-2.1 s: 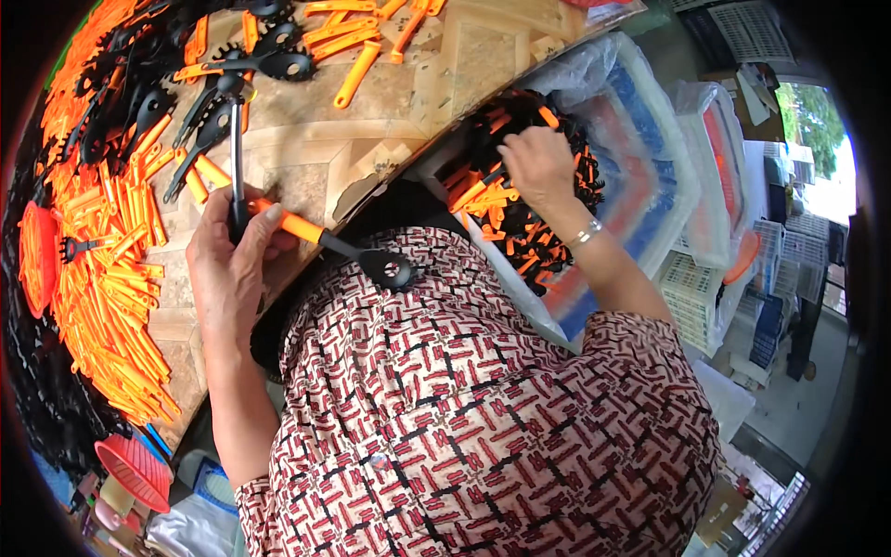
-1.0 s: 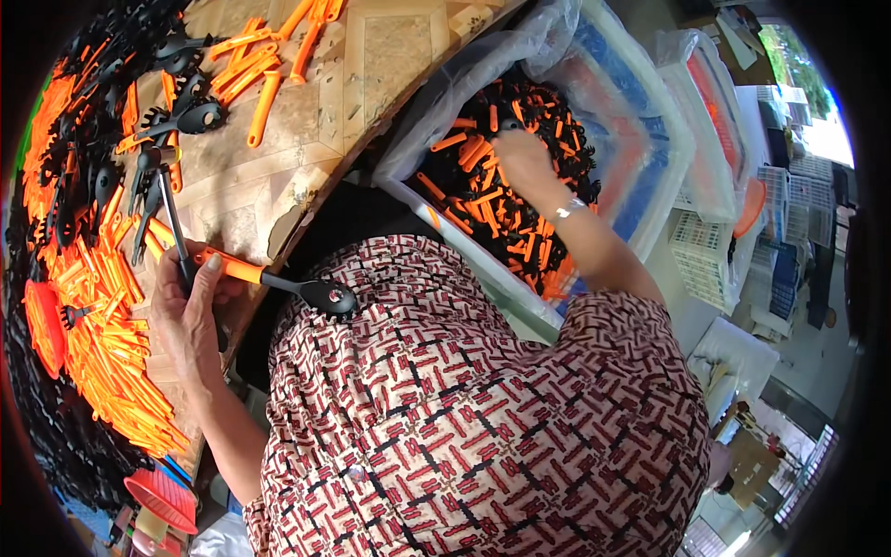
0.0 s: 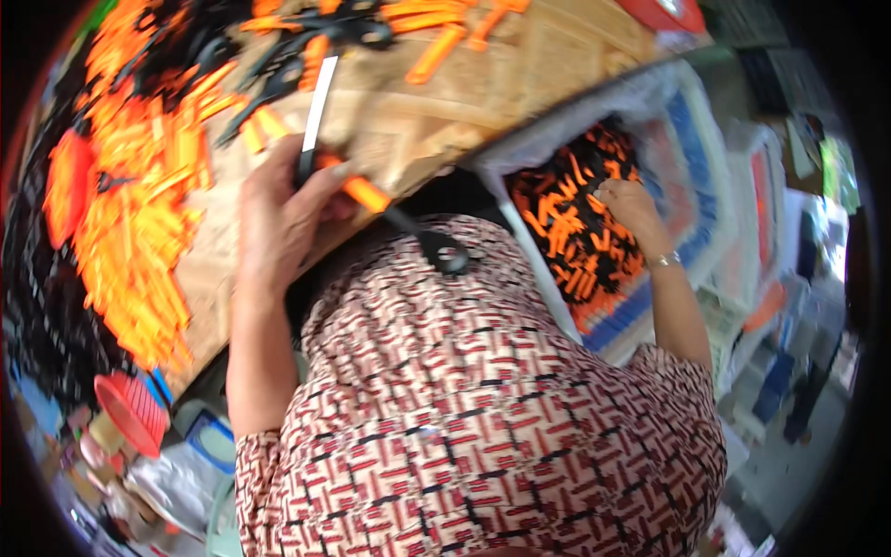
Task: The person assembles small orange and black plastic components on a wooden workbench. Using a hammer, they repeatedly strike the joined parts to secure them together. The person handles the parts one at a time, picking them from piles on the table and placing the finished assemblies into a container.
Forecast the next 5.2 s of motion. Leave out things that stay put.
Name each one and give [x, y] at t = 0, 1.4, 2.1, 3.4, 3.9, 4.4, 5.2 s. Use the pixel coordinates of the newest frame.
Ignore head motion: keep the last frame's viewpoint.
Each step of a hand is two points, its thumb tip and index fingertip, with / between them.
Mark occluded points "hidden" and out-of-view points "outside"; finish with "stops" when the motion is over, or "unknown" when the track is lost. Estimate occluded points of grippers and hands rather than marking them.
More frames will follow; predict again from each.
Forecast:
small mallet with metal shaft: [316, 118] [282, 201] [202, 227] [221, 144] [197, 150] [267, 157] [207, 127]
black pasta server with orange handle: [387, 209] [394, 201] [496, 190] hidden hidden hidden hidden
black pasta server head: hidden hidden hidden [290, 42] [356, 163] [360, 167] [322, 156]
orange handle half: hidden hidden hidden hidden [251, 190] [281, 198] [249, 198]
left hand: [344, 162]/[332, 157] [277, 266]/[259, 228] [228, 273]/[199, 245] [227, 187]/[210, 178] [219, 183]/[210, 174] [267, 210]/[259, 184] [212, 166]/[204, 157]
right hand: [598, 192]/[599, 197] [388, 196]/[395, 228] [489, 195]/[489, 211] [309, 48]/[295, 39] [376, 170]/[352, 137] [377, 171]/[364, 146] [344, 162]/[328, 143]

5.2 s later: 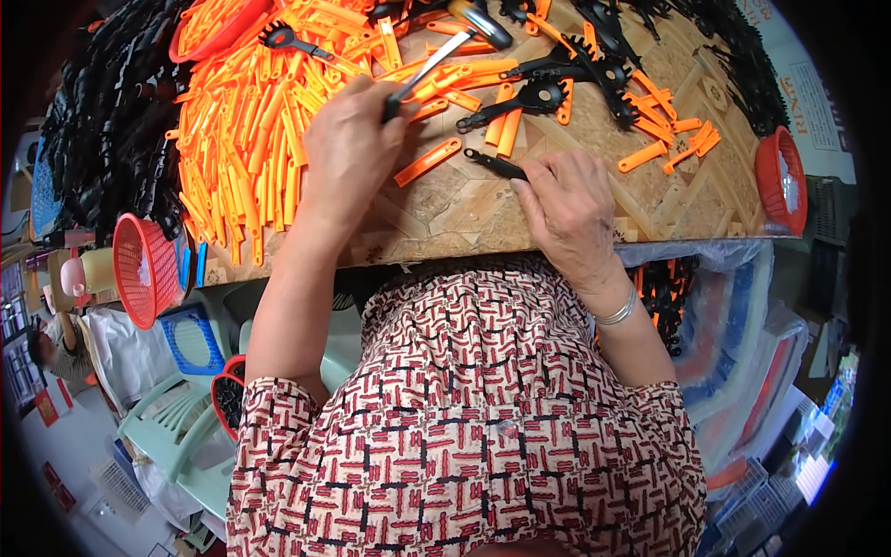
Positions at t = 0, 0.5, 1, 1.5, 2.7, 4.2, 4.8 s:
small mallet with metal shaft: [422, 72] [421, 64] [433, 78] [474, 124] [430, 68] [421, 45] [450, 116]
black pasta server head: [512, 171] [514, 173] [515, 172] [523, 179] [531, 179] [544, 177] [528, 191]
left hand: [406, 109]/[399, 95] [420, 106]/[392, 95] [428, 119]/[401, 96] [468, 172]/[454, 152] [422, 107]/[415, 96] [442, 79]/[431, 77] [469, 168]/[466, 147]
right hand: [523, 188]/[527, 166] [525, 189]/[530, 169] [525, 189]/[532, 168] [529, 190]/[528, 180] [532, 191]/[538, 173] [539, 189]/[541, 168] [529, 205]/[512, 187]

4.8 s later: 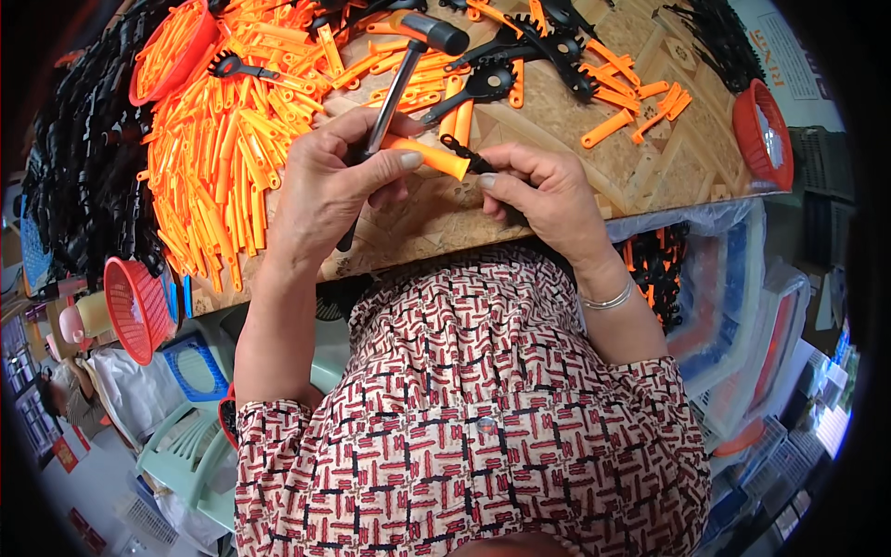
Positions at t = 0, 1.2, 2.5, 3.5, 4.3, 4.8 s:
small mallet with metal shaft: [390, 109] [432, 148] [393, 141] [477, 173] [485, 142] [503, 145]
black pasta server head: [482, 166] [472, 189] [574, 214] [530, 235] [531, 250] [533, 257]
orange handle half: [426, 156] [439, 182] [535, 188] [503, 179] [518, 191] hidden
orange handle half: hidden hidden hidden [483, 195] [506, 200] [515, 196]
left hand: [415, 154]/[412, 134] [410, 189]/[411, 165] [383, 179]/[368, 169] [466, 194]/[467, 172] [506, 179]/[503, 155] [518, 177]/[511, 163]
right hand: [485, 179]/[466, 165] [476, 203]/[471, 181] [575, 225]/[581, 202] [522, 227]/[519, 254] [520, 242]/[519, 267] [519, 242]/[520, 266]

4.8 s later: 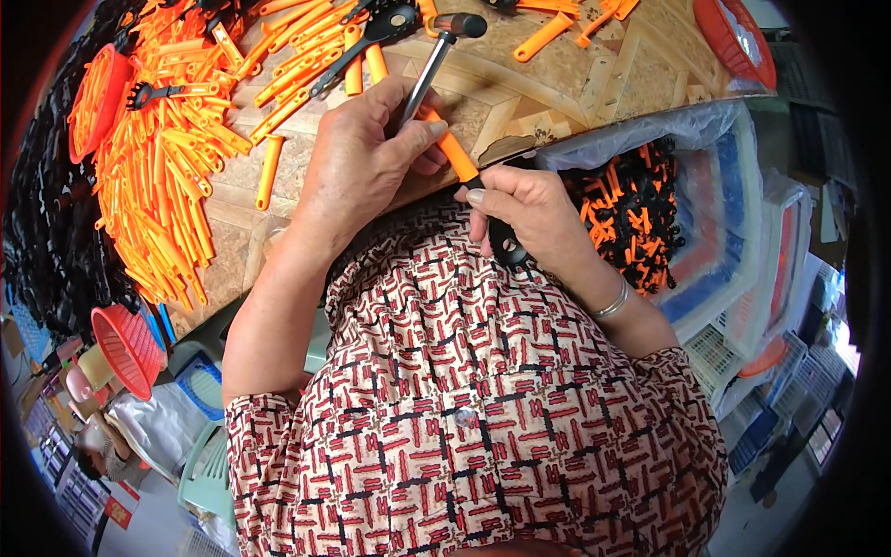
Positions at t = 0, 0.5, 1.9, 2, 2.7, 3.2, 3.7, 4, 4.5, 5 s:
small mallet with metal shaft: [419, 92] [369, 112] [229, 169] [217, 174] [227, 167] [217, 169] [281, 107] [286, 92] [305, 127] [350, 130]
black pasta server head: [487, 209] [489, 211] [674, 209] hidden hidden hidden hidden hidden hidden hidden
orange handle half: [448, 145] [440, 137] [633, 180] hidden hidden hidden hidden hidden hidden hidden
black pasta server with orange half handle: outside outside outside outside outside [466, 3] [468, 183] [470, 185] [455, 185] [455, 182]
orange handle half: hidden hidden hidden hidden hidden hidden hidden hidden [368, 144] [413, 144]
left hand: [443, 122]/[436, 109] [390, 153]/[380, 108] [240, 203]/[231, 175] [231, 196]/[220, 172] [232, 197]/[228, 178] [244, 196]/[232, 187] [289, 131]/[272, 119] [282, 112]/[271, 104] [359, 136]/[351, 99] [395, 139]/[382, 120]
right hand: [466, 194]/[474, 221] [465, 170]/[470, 210] [684, 186]/[690, 183] [690, 124]/[695, 114] outside [517, 40]/[519, 27] [493, 194]/[485, 194] [489, 198]/[481, 200] [474, 198]/[463, 200] [462, 190]/[450, 198]

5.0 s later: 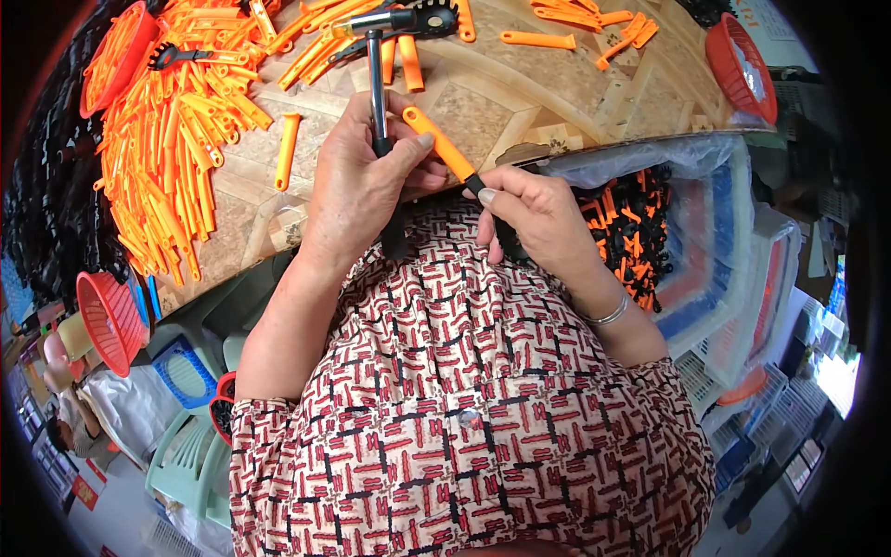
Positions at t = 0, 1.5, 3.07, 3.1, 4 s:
small mallet with metal shaft: [379, 118] [378, 155] [289, 115] [290, 101] [388, 86]
black pasta server head: [415, 28] [415, 28] outside outside [519, 199]
orange handle half: [411, 63] [411, 63] [411, 63] [411, 63] [432, 123]
left hand: [423, 133]/[411, 114] [357, 213]/[355, 156] [318, 156]/[311, 140] [318, 143]/[312, 132] [433, 118]/[422, 118]
right hand: [480, 193]/[466, 200] [472, 170]/[478, 214] [411, 31]/[416, 16] [413, 30]/[418, 16] [519, 202]/[506, 206]

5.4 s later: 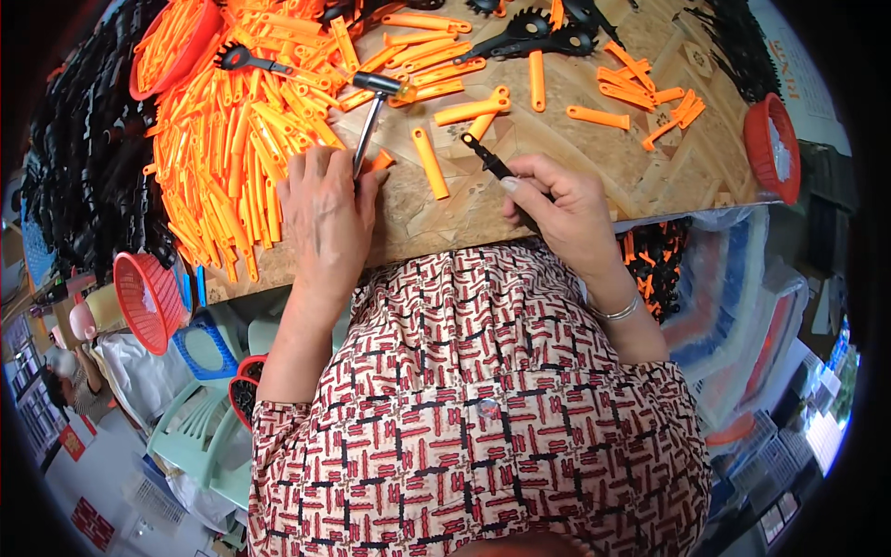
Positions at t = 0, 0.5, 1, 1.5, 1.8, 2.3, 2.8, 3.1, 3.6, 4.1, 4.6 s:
small mallet with metal shaft: [365, 139] [414, 147] [437, 157] [449, 161] [457, 152] [425, 125] [460, 151] [516, 197] [536, 199] [515, 188] [531, 207]
black pasta server head: [501, 171] [485, 172] [486, 192] [480, 205] [480, 212] [564, 225] [531, 234] [523, 234] [527, 240] [522, 241] [520, 245]
orange handle half: [430, 163] [430, 163] [430, 163] [430, 163] [430, 163] [430, 163] hidden hidden hidden [505, 222] [508, 231]
orange handle half: [376, 164] [433, 184] [436, 203] [436, 200] [447, 200] [527, 192] [500, 203] [505, 230] [518, 232] hidden hidden
left hand: [375, 173]/[354, 169] [409, 190]/[409, 172] [429, 208]/[423, 178] [424, 204]/[428, 182] [440, 203]/[428, 185] [410, 159]/[411, 137] [442, 187]/[440, 171] [494, 225]/[490, 204] [505, 216]/[498, 198] [498, 215]/[493, 200] [498, 227]/[496, 212]
right hand: [508, 185]/[499, 176] [494, 183]/[479, 171] [484, 197]/[477, 196] [477, 207]/[468, 202] [486, 218]/[484, 212] [571, 234]/[570, 221] [534, 237]/[531, 245] [528, 227]/[526, 242] [524, 235]/[529, 254] [513, 242]/[512, 256] [512, 245]/[510, 259]

